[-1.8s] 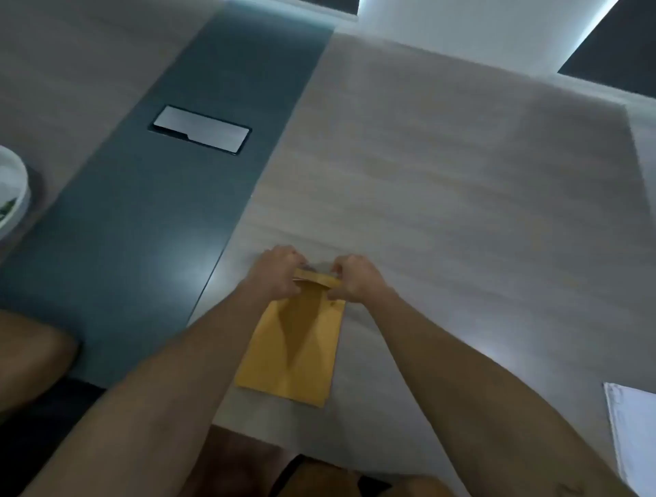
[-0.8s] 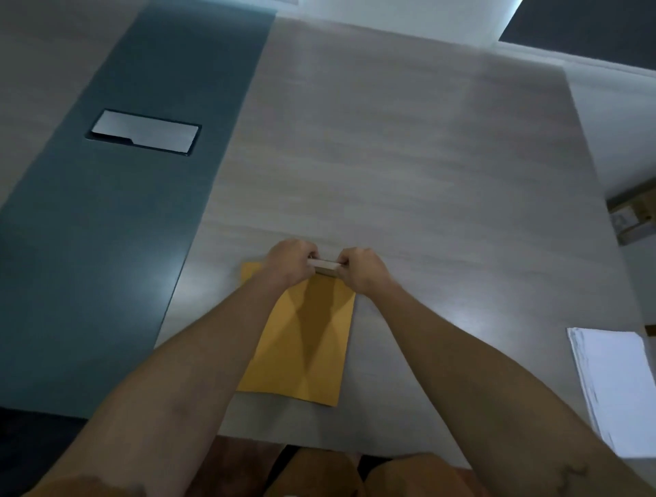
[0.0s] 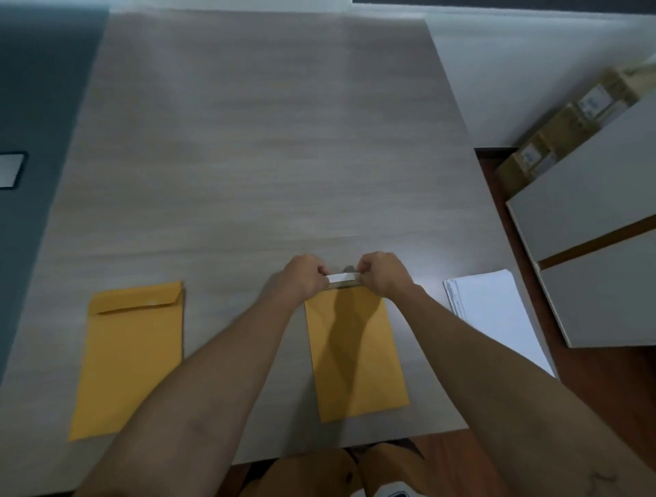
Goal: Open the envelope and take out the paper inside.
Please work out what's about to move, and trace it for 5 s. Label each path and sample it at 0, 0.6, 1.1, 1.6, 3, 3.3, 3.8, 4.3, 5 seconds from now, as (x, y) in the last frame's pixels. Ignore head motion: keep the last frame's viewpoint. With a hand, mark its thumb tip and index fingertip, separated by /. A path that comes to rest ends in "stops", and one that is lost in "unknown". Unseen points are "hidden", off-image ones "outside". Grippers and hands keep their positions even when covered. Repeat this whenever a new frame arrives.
yellow envelope: (355, 346) (361, 338) (346, 347) (307, 342) stops
white adhesive backing strip: (343, 278) (350, 269) (351, 273) (357, 287) stops
left hand: (321, 281)/(329, 279) (336, 267)/(337, 268) (364, 305)/(336, 272) (346, 325)/(345, 272) (494, 333)/(466, 317) (492, 326)/(463, 311) (489, 324)/(473, 311) (490, 319)/(481, 308) (487, 324)/(471, 303)
right hand: (360, 276)/(359, 274) (369, 265)/(360, 261) (370, 283)/(375, 288) (371, 306)/(368, 300) (514, 320)/(538, 309) (516, 323)/(537, 310) (517, 325)/(537, 313) (517, 320)/(535, 305) (504, 324)/(525, 304)

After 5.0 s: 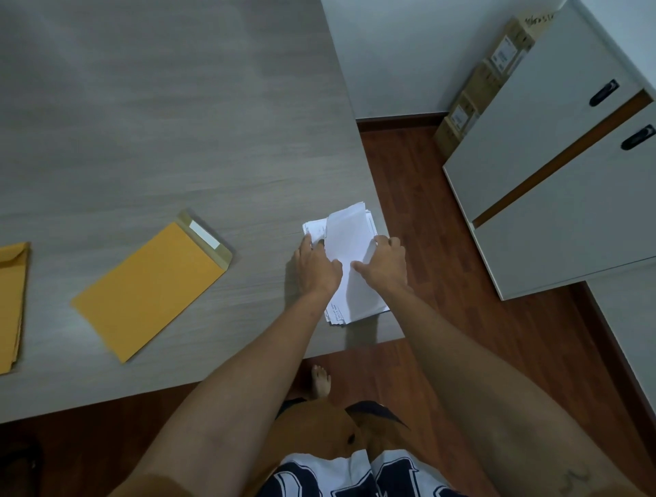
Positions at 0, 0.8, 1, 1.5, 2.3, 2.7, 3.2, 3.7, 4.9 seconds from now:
bunch of white paper sheets: (351, 261) (352, 260) (351, 259) (348, 261) (349, 262) (348, 262) (352, 262) (324, 219) (142, 255)
left hand: (333, 260)/(323, 242) (333, 259)/(327, 246) (330, 262)/(325, 241) (328, 250)/(320, 239) (334, 249)/(310, 224) (332, 248)/(318, 235) (335, 248)/(329, 245) (304, 220)/(296, 210) (100, 281)/(92, 260)
right hand: (351, 259)/(376, 239) (351, 256)/(377, 239) (352, 256)/(377, 238) (352, 256)/(378, 239) (351, 256)/(377, 238) (352, 256)/(378, 239) (353, 258)/(377, 240) (351, 223)/(384, 220) (172, 260)/(186, 247)

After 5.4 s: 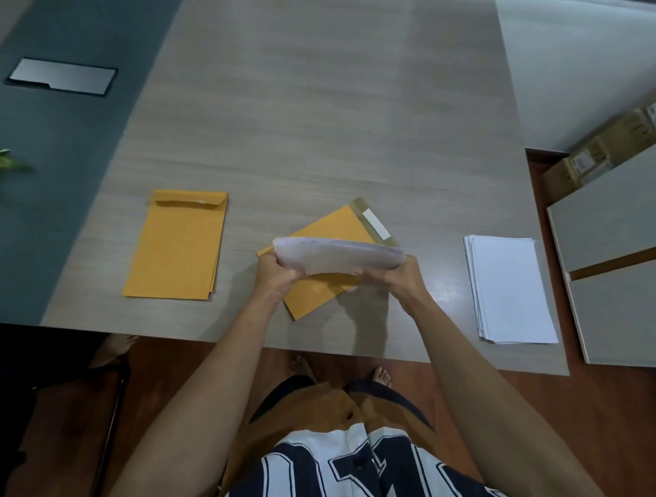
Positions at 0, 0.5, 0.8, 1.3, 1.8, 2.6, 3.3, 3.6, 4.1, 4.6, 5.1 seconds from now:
yellow envelope: (323, 234) (323, 234) (323, 234) (327, 258) (326, 255) (323, 255) (328, 250) (341, 243) (347, 240) (354, 233) (355, 234)
bunch of white paper sheets: (337, 256) (344, 247) (409, 210) (427, 199) (418, 201) (407, 206) (398, 217) (401, 214) (404, 216) (404, 222) hidden
left hand: (310, 278)/(301, 257) (306, 259)/(306, 248) (331, 226)/(326, 216) (378, 272)/(359, 209) (376, 271)/(355, 215) (373, 274)/(351, 215) (380, 269)/(367, 195) (393, 262)/(378, 188) (397, 261)/(384, 185) (403, 257)/(393, 179) (402, 258)/(396, 179)
right hand: (356, 274)/(367, 260) (362, 258)/(374, 254) (424, 228)/(434, 220) (445, 208)/(451, 202) (435, 209)/(446, 204) (429, 209)/(431, 203) (414, 209)/(411, 206) (404, 209)/(403, 206) (407, 210)/(404, 210) (397, 216)/(396, 215) (397, 220)/(391, 217)

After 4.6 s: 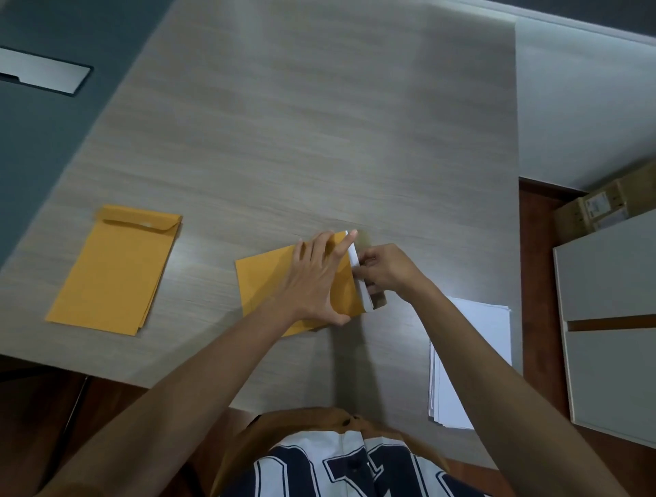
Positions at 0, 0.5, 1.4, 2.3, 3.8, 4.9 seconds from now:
yellow envelope: (300, 285) (300, 286) (283, 298) (318, 311) (319, 320) (320, 319)
white adhesive backing strip: hidden hidden (349, 278) (422, 228) stops
left hand: (350, 319)/(349, 230) (349, 320)/(351, 232) (338, 319)/(328, 262) (328, 279)/(313, 247) (291, 282)/(307, 262) (303, 289)/(311, 261)
right hand: (353, 270)/(353, 268) (352, 274)/(347, 269) (347, 276)/(348, 253) (429, 238)/(440, 238) (339, 289)/(325, 264) (376, 301)/(363, 272)

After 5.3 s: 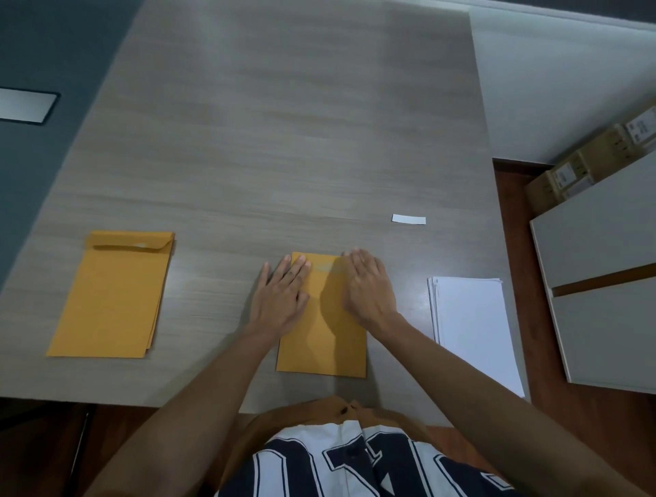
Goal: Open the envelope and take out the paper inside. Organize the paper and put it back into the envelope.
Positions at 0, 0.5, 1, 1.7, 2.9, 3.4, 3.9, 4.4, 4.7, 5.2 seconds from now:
yellow envelope: (325, 314) (323, 314) (324, 314) (329, 263) (338, 196) stops
yellow envelope: (115, 293) (115, 293) (115, 293) (115, 293) (115, 293) (115, 293) (106, 298) (141, 288) (221, 312) (301, 321)
left hand: (303, 288)/(305, 259) (304, 287)/(304, 260) (317, 298)/(302, 262) (326, 264)/(298, 216) (263, 227)/(248, 206) (112, 301)/(67, 301) (87, 307)/(56, 304) (103, 284)/(93, 274) (195, 293)/(192, 280) (284, 292)/(284, 282)
right hand: (351, 279)/(347, 253) (352, 287)/(345, 261) (352, 297)/(362, 265) (343, 251)/(352, 223) (295, 216)/(294, 208) (171, 287)/(179, 292) (151, 294)/(153, 298) (177, 261)/(195, 254) (266, 274)/(274, 257) (352, 308)/(359, 292)

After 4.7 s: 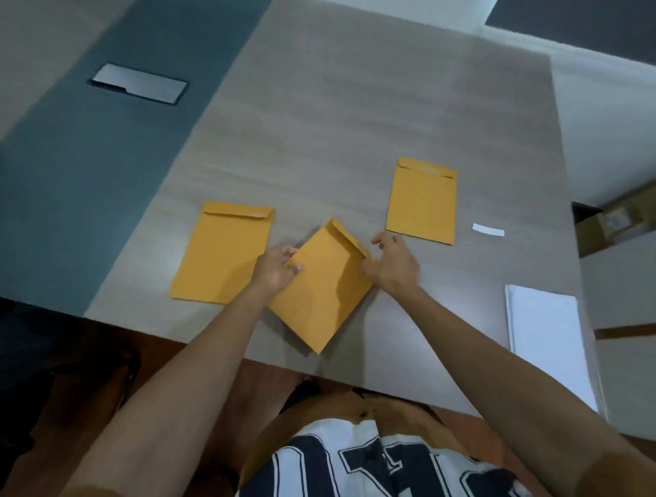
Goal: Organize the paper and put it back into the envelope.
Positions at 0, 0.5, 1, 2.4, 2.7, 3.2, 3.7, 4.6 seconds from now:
yellow envelope: (322, 285) (391, 306) (398, 305) stops
left hand: (301, 264)/(296, 253) (376, 277)/(375, 269) (373, 282)/(375, 268) (541, 353)/(510, 340) (532, 341)/(511, 327) (532, 340)/(532, 340) (543, 342)/(518, 327) (542, 340)/(518, 325)
right hand: (367, 258)/(374, 244) (440, 302)/(446, 289) (462, 296)/(462, 296) (566, 350)/(597, 346) stops

